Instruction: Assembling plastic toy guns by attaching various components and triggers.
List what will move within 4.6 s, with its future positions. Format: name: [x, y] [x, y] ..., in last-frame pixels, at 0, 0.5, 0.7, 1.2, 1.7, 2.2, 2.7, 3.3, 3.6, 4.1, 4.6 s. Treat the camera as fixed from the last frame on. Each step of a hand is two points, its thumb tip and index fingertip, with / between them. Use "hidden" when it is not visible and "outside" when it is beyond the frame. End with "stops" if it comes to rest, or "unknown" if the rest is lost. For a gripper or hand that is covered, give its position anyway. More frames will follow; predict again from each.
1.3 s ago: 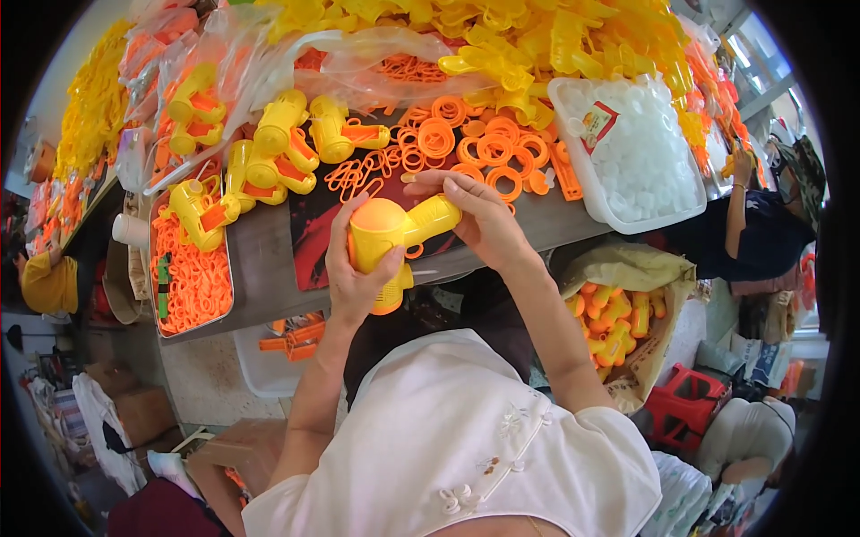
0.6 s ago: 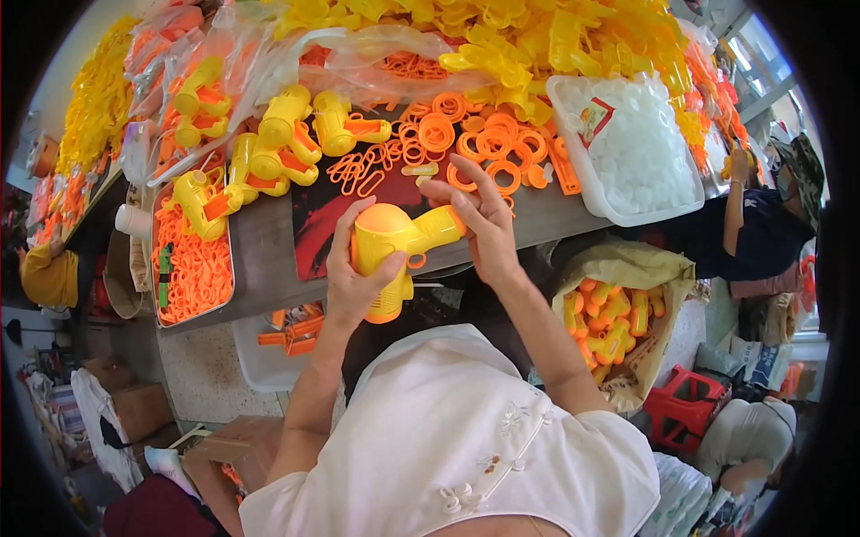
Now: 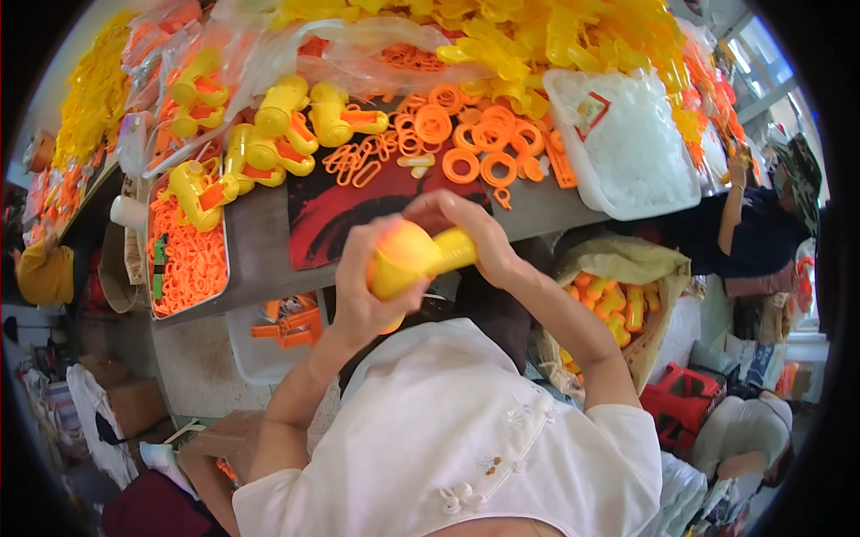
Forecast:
yellow and orange toy gun: [407, 262] [351, 271] [348, 274] [360, 232] [384, 243] [388, 232] [367, 227] [317, 241] [370, 222] [383, 223] [373, 222]
small orange ring: hidden hidden hidden [416, 186] [413, 210] hidden hidden hidden hidden hidden hidden
orange oval loop: [365, 173] [365, 173] [365, 173] [365, 173] [365, 173] [365, 173] [369, 176] [372, 179] [384, 174] hidden hidden
left hand: [418, 279]/[395, 225] [329, 242]/[332, 227] [322, 249]/[332, 234] [364, 215]/[337, 189] [375, 224]/[370, 195] [414, 229]/[349, 175] [391, 218]/[359, 152] [311, 255]/[295, 222] [359, 234]/[345, 199] [374, 218]/[368, 195] [346, 222]/[344, 205]
right hand: [446, 197]/[416, 222] [409, 217]/[409, 215] [405, 157]/[409, 151] [419, 203]/[423, 180] [419, 206]/[421, 205] [407, 222]/[404, 196] [395, 174]/[367, 186] [388, 177]/[386, 172] [401, 174]/[400, 172] [385, 208]/[391, 201] [425, 171]/[424, 162]

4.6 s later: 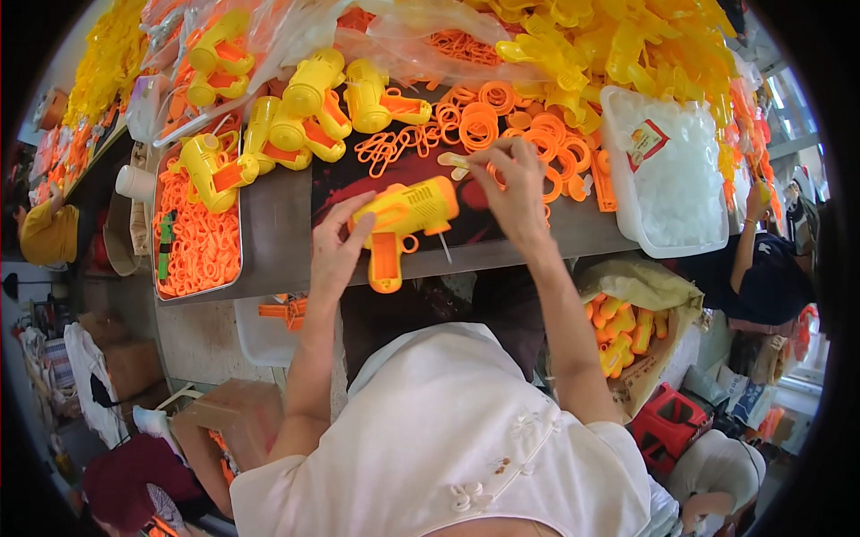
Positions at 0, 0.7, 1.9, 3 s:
yellow and orange toy gun: [403, 222] [387, 221] [421, 211] [412, 212]
translucent pale yellow oval cover: [454, 160] [443, 168] [445, 193] [414, 204]
left hand: [374, 219]/[374, 199] [358, 223]/[356, 203] [402, 221]/[395, 199] [405, 218]/[393, 202]
right hand: [466, 175]/[467, 166] [466, 163]/[465, 159] [458, 188]/[469, 186] [430, 220]/[429, 197]

